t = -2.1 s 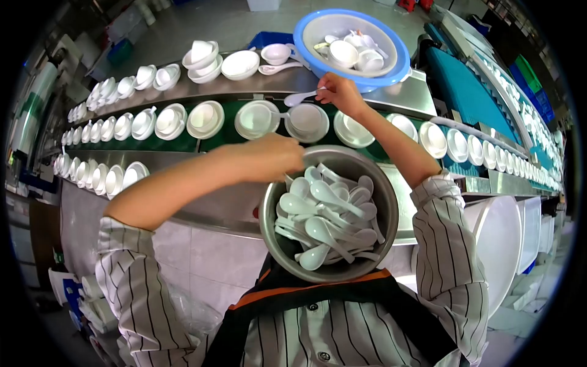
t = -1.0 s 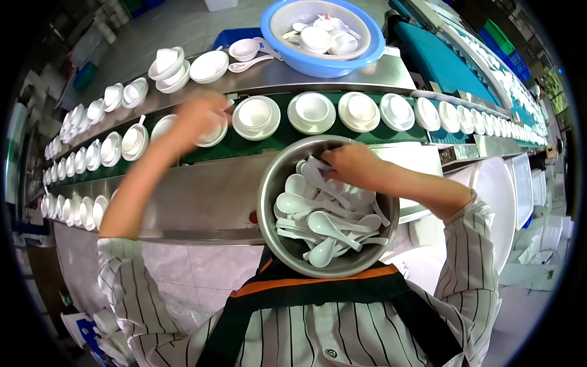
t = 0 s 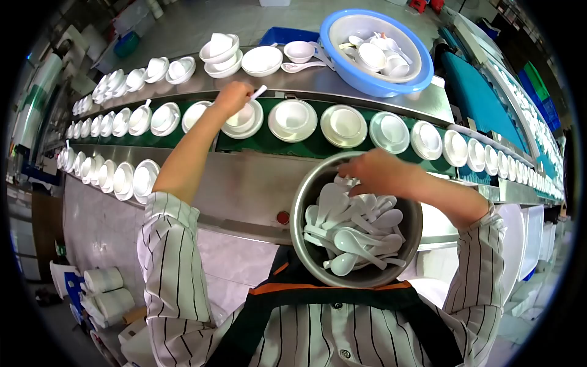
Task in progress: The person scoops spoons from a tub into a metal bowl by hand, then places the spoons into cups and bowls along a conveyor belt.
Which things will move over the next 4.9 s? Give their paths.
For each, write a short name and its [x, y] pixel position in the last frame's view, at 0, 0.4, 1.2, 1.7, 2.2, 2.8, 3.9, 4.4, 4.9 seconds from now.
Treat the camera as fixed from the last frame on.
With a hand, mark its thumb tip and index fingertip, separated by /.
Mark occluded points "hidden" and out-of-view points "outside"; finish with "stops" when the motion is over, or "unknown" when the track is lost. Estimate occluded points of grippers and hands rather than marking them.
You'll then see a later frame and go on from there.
metal bowl: [356, 221] [356, 222] [257, 216] stops
white spoon: [255, 95] [116, 117] [116, 117] [116, 117] [116, 117] [116, 117] hidden hidden hidden
white spoon: [347, 181] [341, 163] [125, 111] [125, 111] [125, 111] [125, 111] hidden hidden hidden
white spoon: hidden hidden [214, 78] [190, 111] [190, 111] [190, 111] hidden hidden hidden
white spoon: hidden hidden hidden hidden [254, 76] [225, 119] [225, 119] hidden hidden
white spoon: hidden hidden hidden hidden [142, 175] [162, 87] [110, 115] [110, 115] hidden
white spoon: hidden hidden hidden hidden hidden [250, 174] [210, 100] hidden hidden
white spoon: hidden hidden hidden hidden hidden hidden hidden [225, 79] [207, 97]
white spoon: hidden hidden hidden hidden hidden hidden [243, 179] [288, 97] [262, 114]
left hand: [249, 99]/[250, 96] [319, 202]/[325, 172] [215, 220]/[224, 213] [202, 205]/[210, 199] [222, 205]/[224, 191] [170, 77]/[164, 76] [215, 208]/[222, 208] [231, 89]/[228, 83] [216, 104]/[210, 89]
right hand: [353, 195]/[349, 177] [354, 159]/[349, 152] [221, 70]/[222, 70] [225, 129]/[226, 129] [252, 71]/[251, 71] [269, 181]/[265, 176] [255, 191]/[248, 186] [282, 100]/[284, 100] [318, 203]/[316, 195]

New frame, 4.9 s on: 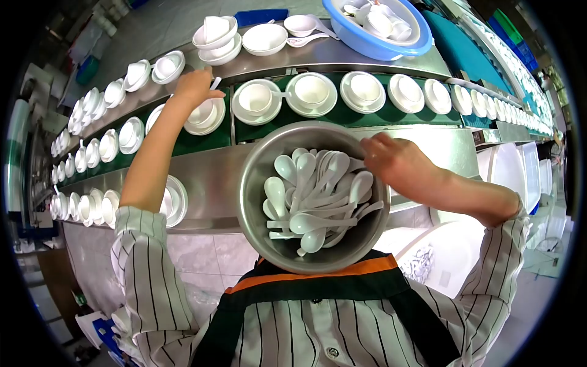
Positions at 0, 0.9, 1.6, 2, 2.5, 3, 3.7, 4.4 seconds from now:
white spoon: [214, 86] [154, 105] [154, 105] [154, 105] [154, 105] hidden hidden hidden
white spoon: hidden [298, 155] [280, 76] [251, 82] stops
white spoon: hidden hidden [326, 68] [317, 79] [257, 82] [172, 97] stops
white spoon: hidden hidden hidden hidden [314, 59] [224, 85] stops
white spoon: hidden hidden hidden hidden [351, 139] [351, 62] [290, 76] [290, 76]
white spoon: hidden hidden hidden hidden hidden hidden [343, 125] [357, 77]
left hand: [223, 92]/[212, 79] [292, 150]/[295, 149] [274, 82]/[277, 71] [294, 193]/[297, 186] [307, 63]/[304, 60] [323, 116]/[326, 105] [317, 143]/[307, 133] [326, 80]/[322, 77]
right hand: [378, 171]/[375, 164] [336, 175]/[327, 165] [350, 67]/[345, 65] [318, 81]/[311, 74] [347, 151]/[343, 147] [354, 56]/[350, 56] [359, 114]/[354, 105] [380, 198]/[370, 191]

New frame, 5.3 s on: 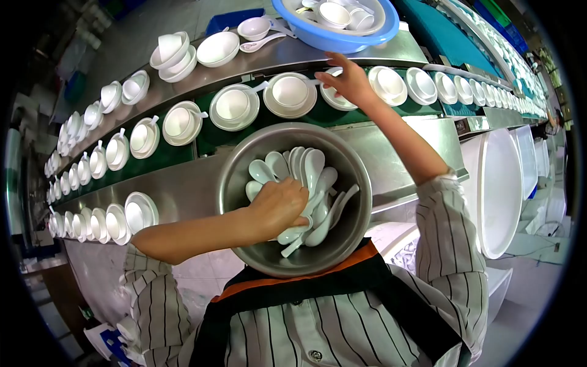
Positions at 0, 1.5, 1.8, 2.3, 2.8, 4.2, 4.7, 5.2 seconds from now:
white spoon: hidden [331, 68] [351, 69] [319, 73] stops
white spoon: hidden hidden hidden hidden [283, 162] [242, 88] [168, 115] [168, 115]
white spoon: hidden hidden hidden hidden [308, 171] [301, 104] [301, 104] hidden
white spoon: hidden hidden hidden hidden hidden [292, 153] [313, 74] [244, 89]
left hand: [307, 220]/[295, 206] [323, 79]/[319, 70] [329, 176]/[338, 168] [287, 208]/[288, 193] [282, 204]/[286, 182] [244, 84]/[237, 69] [295, 188]/[292, 172] [281, 103]/[279, 105]
right hand: [318, 75]/[329, 58] [335, 62]/[330, 59] [349, 68]/[348, 64] [323, 186]/[318, 178] [323, 177]/[320, 163] [305, 164]/[301, 157] [318, 72]/[318, 69] [315, 169]/[316, 160]

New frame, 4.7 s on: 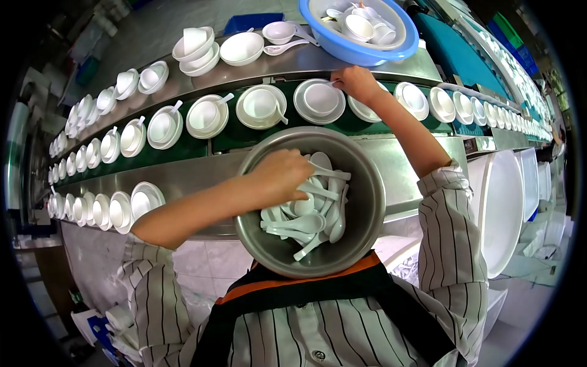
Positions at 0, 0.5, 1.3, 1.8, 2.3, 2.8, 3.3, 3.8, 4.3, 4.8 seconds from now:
white spoon: [332, 83] [268, 91] [268, 91] [268, 91] [268, 91] [268, 91] hidden hidden hidden hidden
white spoon: hidden [301, 102] [327, 89] [327, 89] [327, 89] [327, 89] [327, 89] hidden hidden hidden
white spoon: hidden [307, 175] [373, 91] [373, 91] [373, 91] [373, 91] [373, 91] hidden hidden hidden
white spoon: hidden hidden hidden [363, 179] [369, 80] [272, 86] stops
white spoon: hidden hidden hidden [313, 200] [332, 150] [344, 61] [365, 93] [341, 92] hidden hidden
white spoon: hidden hidden hidden hidden hidden [367, 160] [402, 79] [391, 88] stops
white spoon: hidden hidden hidden hidden hidden hidden hidden [381, 159] [367, 93] [442, 103]
white spoon: hidden hidden hidden hidden hidden hidden hidden [357, 179] [403, 73] hidden
left hand: [306, 194]/[304, 178] [301, 109]/[298, 110] [308, 160]/[300, 146] [315, 213]/[316, 203] [333, 144]/[331, 146] [352, 54]/[350, 51] [376, 87]/[374, 74] [336, 172]/[340, 167] [323, 90]/[324, 91] [397, 89]/[396, 87]
right hand: [336, 82]/[336, 78] [327, 177]/[328, 168] [353, 135]/[346, 128] [365, 181]/[357, 178] [370, 74]/[372, 74] [356, 173]/[352, 160] [403, 79]/[400, 75] [379, 186]/[371, 183] [412, 76]/[410, 70] [432, 160]/[427, 158]

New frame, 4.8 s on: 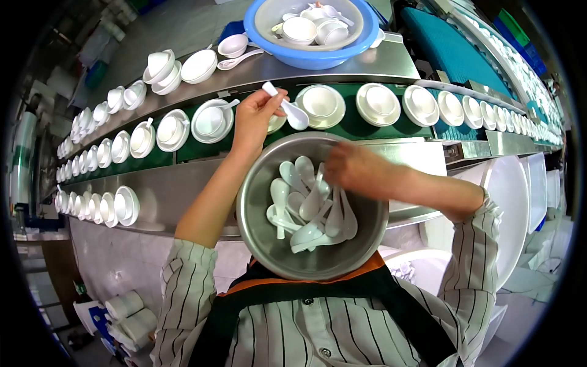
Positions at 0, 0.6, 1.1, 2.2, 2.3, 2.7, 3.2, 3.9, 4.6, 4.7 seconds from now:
white spoon: [288, 107] [313, 84] [249, 93] [249, 93] [249, 93] [249, 93] hidden hidden hidden hidden
white spoon: hidden [353, 208] [366, 98] hidden hidden hidden hidden hidden hidden hidden
white spoon: hidden hidden hidden [364, 168] [374, 157] [353, 86] [227, 107] stops
white spoon: hidden hidden hidden hidden hidden hidden [373, 177] [335, 89] hidden hidden
white spoon: hidden hidden hidden hidden hidden hidden hidden [358, 170] [316, 74] [323, 85]
left hand: [281, 96]/[286, 94] [312, 92]/[313, 74] [317, 183]/[318, 182] [333, 88]/[327, 73] [330, 91]/[323, 72] [353, 209]/[354, 200] [343, 203]/[344, 194] [330, 173]/[335, 167] [302, 76]/[304, 73] [307, 88]/[308, 86]
right hand: [344, 176]/[337, 175] [367, 210]/[362, 201] [392, 91]/[394, 86] [376, 182]/[363, 160] [388, 166]/[378, 153] [354, 90]/[354, 81] [379, 176]/[374, 171] [340, 89]/[334, 84] [366, 174]/[372, 171] [365, 175]/[368, 166]

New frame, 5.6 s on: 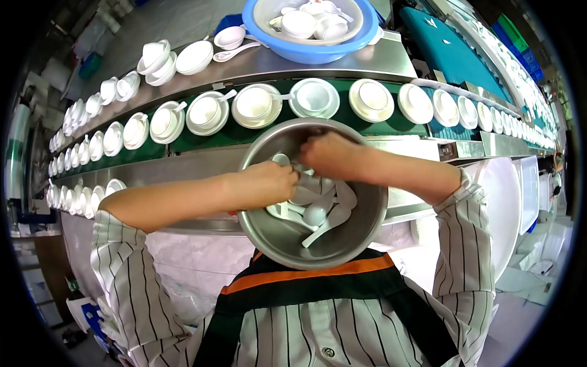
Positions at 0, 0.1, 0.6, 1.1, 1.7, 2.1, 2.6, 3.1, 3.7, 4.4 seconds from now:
white spoon: hidden [304, 169] [310, 70] [314, 79] [271, 97] [271, 97] [271, 97] hidden hidden hidden
white spoon: hidden hidden hidden [251, 79] [209, 100] [186, 102] [142, 116] [142, 116] [142, 116] hidden
white spoon: hidden hidden [330, 170] [330, 170] [308, 58] [300, 91] [263, 94] stops
white spoon: hidden hidden [312, 198] [312, 198] [312, 198] [312, 198] [313, 157] [285, 94] [276, 95] [266, 97]
white spoon: hidden hidden hidden hidden hidden [280, 210] [300, 202] [244, 105] [344, 78] [321, 91]
white spoon: [328, 225] [328, 225] [328, 225] [328, 225] [328, 225] [328, 225] [328, 225] [328, 225] [418, 88] [384, 95]
left hand: [279, 192]/[279, 190] [283, 181]/[287, 177] [273, 201]/[275, 198] [246, 92]/[241, 85] [214, 106]/[204, 91] [188, 115]/[173, 103] [293, 209]/[296, 198] [247, 103]/[252, 100] [333, 78]/[331, 76] [341, 223]/[344, 208]
right hand: [320, 166]/[312, 160] [315, 173]/[310, 166] [324, 72]/[320, 70] [314, 84]/[311, 73] [322, 56]/[322, 52] [311, 95]/[308, 79] [347, 156]/[333, 146] [291, 107]/[292, 96] [409, 84]/[404, 80] [386, 195]/[378, 194]

